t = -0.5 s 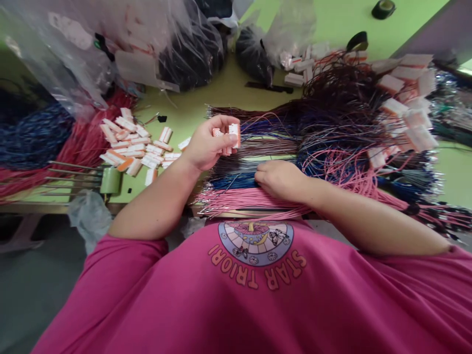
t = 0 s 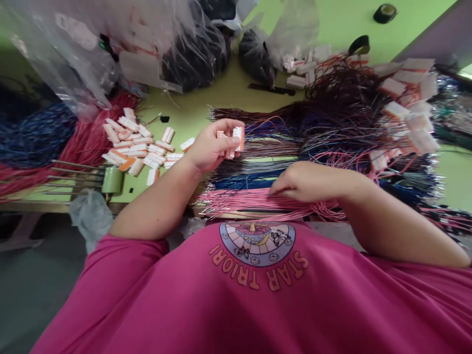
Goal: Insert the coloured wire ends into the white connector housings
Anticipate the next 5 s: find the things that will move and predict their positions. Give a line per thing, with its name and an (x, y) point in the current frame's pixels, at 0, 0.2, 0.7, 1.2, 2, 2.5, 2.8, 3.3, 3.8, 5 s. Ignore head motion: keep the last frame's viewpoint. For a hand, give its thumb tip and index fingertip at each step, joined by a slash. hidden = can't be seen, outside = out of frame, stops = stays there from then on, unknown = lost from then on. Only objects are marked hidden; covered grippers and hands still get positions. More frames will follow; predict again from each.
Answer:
white and orange connector housing: (239, 139) (240, 142) (241, 142) (242, 144) (242, 145) (243, 146) (241, 143) (240, 143) (242, 143) (245, 148)
white and orange connector housing: (222, 136) (223, 138) (225, 139) (224, 140) (227, 144) (227, 143) (224, 140) (224, 139) (225, 141) (228, 148)
thin blue wire: hidden (241, 186) (267, 180) (257, 149) (252, 152) (254, 153) hidden hidden hidden hidden
thin pink wire: hidden hidden hidden hidden hidden hidden (270, 217) (270, 216) (251, 159) (256, 160)
left hand: (243, 143)/(243, 127) (244, 146)/(244, 130) (244, 147)/(247, 132) (247, 149)/(246, 133) (251, 155)/(248, 138) (249, 150)/(246, 134) (249, 143)/(242, 132) (247, 146)/(243, 132) (248, 147)/(247, 132) (253, 158)/(251, 142)
right hand: (278, 193)/(275, 204) (244, 198)/(243, 197) (281, 183)/(281, 191) (257, 151)/(251, 158) (257, 156)/(254, 164) (261, 153)/(255, 159) (280, 213)/(287, 220) (284, 215)/(281, 215) (251, 161)/(245, 169) (246, 164)/(254, 171)

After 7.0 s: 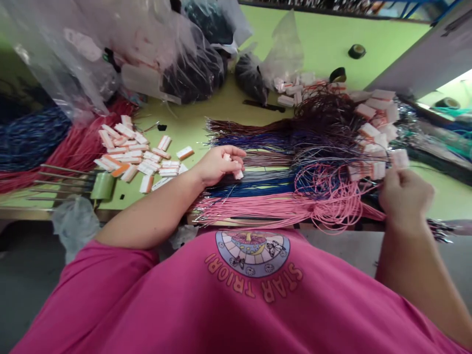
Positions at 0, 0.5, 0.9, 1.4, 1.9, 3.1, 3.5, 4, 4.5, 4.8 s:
white and orange connector housing: (399, 159) (395, 154) (388, 147) stops
white and orange connector housing: (228, 158) (239, 161) (234, 151) (235, 152) (234, 151) (238, 151) (240, 151) stops
white and orange connector housing: (238, 174) (223, 150) (216, 143) (219, 147) (220, 149) (225, 150) (225, 151) (226, 149) stops
thin dark brown wire: hidden hidden hidden (255, 126) (263, 126) (247, 145) stops
left hand: (244, 169)/(243, 155) (244, 156)/(235, 149) (239, 148)/(234, 138) (242, 150)/(235, 142) (241, 155)/(235, 144) (245, 153)/(237, 143) (246, 155)/(242, 145) stops
right hand: (389, 178)/(388, 182) (333, 138)/(328, 143) (236, 140)/(241, 148) (259, 125)/(255, 126) (262, 123)/(265, 126) (249, 145)/(246, 152) (249, 143)/(247, 152) (249, 143)/(244, 148) stops

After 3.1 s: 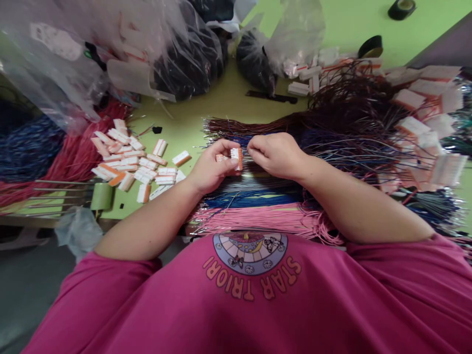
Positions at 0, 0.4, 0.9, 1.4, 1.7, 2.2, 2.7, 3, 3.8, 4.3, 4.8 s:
white and orange connector housing: (236, 158) (239, 158) (241, 155) (240, 152) (242, 154) (226, 142) (227, 143) (227, 144) (237, 158) (237, 156) (241, 159)
white and orange connector housing: (221, 158) (222, 159) (224, 155) (223, 152) (225, 154) (208, 144) (208, 144) (209, 144) (219, 156) (220, 157) (223, 158)
thin dark brown wire: (248, 148) (248, 149) (247, 147) (248, 144) (249, 145) (243, 130) (244, 132) (244, 133) hidden hidden hidden
thin purple wire: hidden hidden hidden hidden hidden hidden (262, 141) (281, 138) (251, 150) stops
left hand: (243, 162)/(236, 148) (246, 163)/(241, 150) (245, 161)/(241, 146) (247, 159)/(241, 145) (247, 160)/(242, 146) (230, 143)/(223, 129) (233, 147)/(226, 130) (232, 146)/(226, 131) (244, 162)/(238, 145) (244, 164)/(240, 147) (247, 167)/(244, 152)
right hand: (250, 150)/(248, 156) (250, 148)/(247, 158) (251, 147)/(245, 152) (249, 143)/(243, 148) (249, 144)/(243, 148) (274, 137)/(268, 141) (261, 143)/(261, 142) (276, 132)/(281, 137) (254, 152)/(247, 157) (255, 154)/(252, 164) (247, 152)/(247, 159)

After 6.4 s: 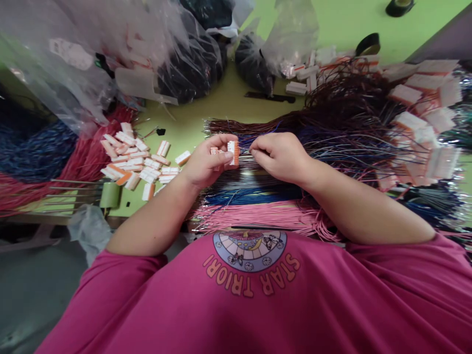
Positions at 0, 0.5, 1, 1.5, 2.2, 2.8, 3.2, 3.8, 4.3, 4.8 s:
white and orange connector housing: (233, 152) (234, 153) (237, 155) (224, 144) (232, 152) (232, 152) (232, 153) (236, 155) (235, 155) (235, 149)
white and orange connector housing: (215, 151) (217, 152) (220, 155) (207, 144) (214, 151) (214, 151) (215, 151) (221, 154) (218, 153) (218, 146)
thin grey wire: hidden hidden hidden (246, 176) (234, 180) (246, 151) (246, 150) (245, 154) (244, 155) (245, 151)
left hand: (237, 157)/(235, 140) (240, 158)/(236, 141) (243, 162)/(238, 147) (227, 149)/(225, 133) (238, 157)/(234, 140) (237, 154)/(234, 139) (238, 156)/(234, 141) (242, 161)/(236, 147) (242, 160)/(238, 146) (244, 157)/(240, 144)
right hand: (254, 151)/(249, 158) (253, 152)/(252, 158) (243, 153)/(244, 156) (252, 178)/(251, 181) (239, 180)/(231, 186) (250, 152)/(243, 156) (253, 154)/(252, 159) (248, 158)/(248, 162) (245, 157)/(244, 162) (249, 155)/(253, 160)

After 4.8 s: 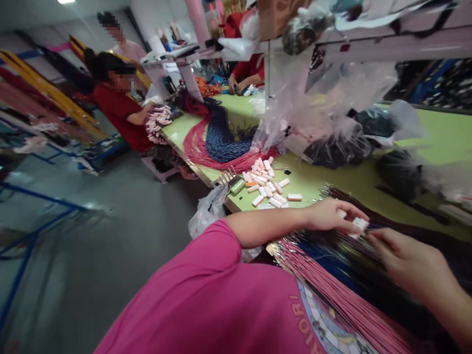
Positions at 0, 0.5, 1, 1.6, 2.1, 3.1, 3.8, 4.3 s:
white and orange connector housing: (359, 226) (350, 225) (349, 224) (350, 225) (350, 227) (353, 231) (355, 237) (348, 224)
white and orange connector housing: (342, 213) (336, 213) (334, 212) (335, 212) (335, 214) (338, 218) (340, 224) (333, 212)
thin blue wire: hidden hidden (355, 281) (350, 273) (374, 286) (361, 240) (360, 244) (369, 243)
left hand: (369, 239)/(367, 226) (356, 234)/(358, 221) (353, 233)/(357, 219) (353, 233)/(357, 219) (353, 235)/(356, 218) (359, 238)/(359, 222) (365, 248)/(356, 230) (353, 236)/(355, 221)
right hand: (368, 240)/(368, 246) (392, 255)/(376, 247) (364, 289)/(359, 294) (354, 280)/(351, 284) (400, 296)/(395, 306) (369, 246)/(355, 240) (359, 247)/(351, 252) (412, 281)/(391, 276)

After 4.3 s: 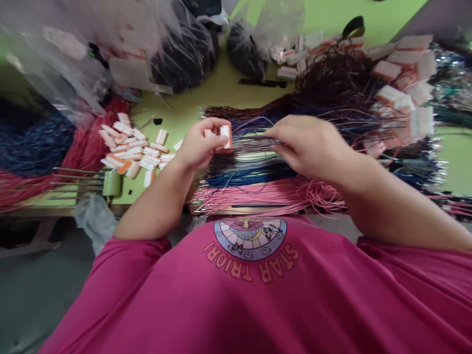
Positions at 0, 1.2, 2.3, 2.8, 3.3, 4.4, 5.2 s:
white and orange connector housing: (226, 136) (231, 139) (236, 144) (244, 137) (423, 82) hidden (433, 112)
white and orange connector housing: (209, 134) (214, 138) (220, 145) (218, 143) (229, 145) (213, 129) (211, 134)
thin pink wire: hidden (244, 152) (243, 154) (254, 146) hidden hidden hidden
left hand: (233, 143)/(231, 128) (236, 145)/(234, 129) (243, 154)/(239, 138) (239, 150)/(238, 129) (234, 156)/(237, 136) (223, 132)/(215, 121) (213, 113)/(213, 128)
right hand: (273, 148)/(267, 154) (248, 151)/(240, 155) (243, 155)/(240, 161) (257, 142)/(253, 149) (415, 101)/(412, 97) (316, 54)/(307, 63) (254, 109)/(249, 111)

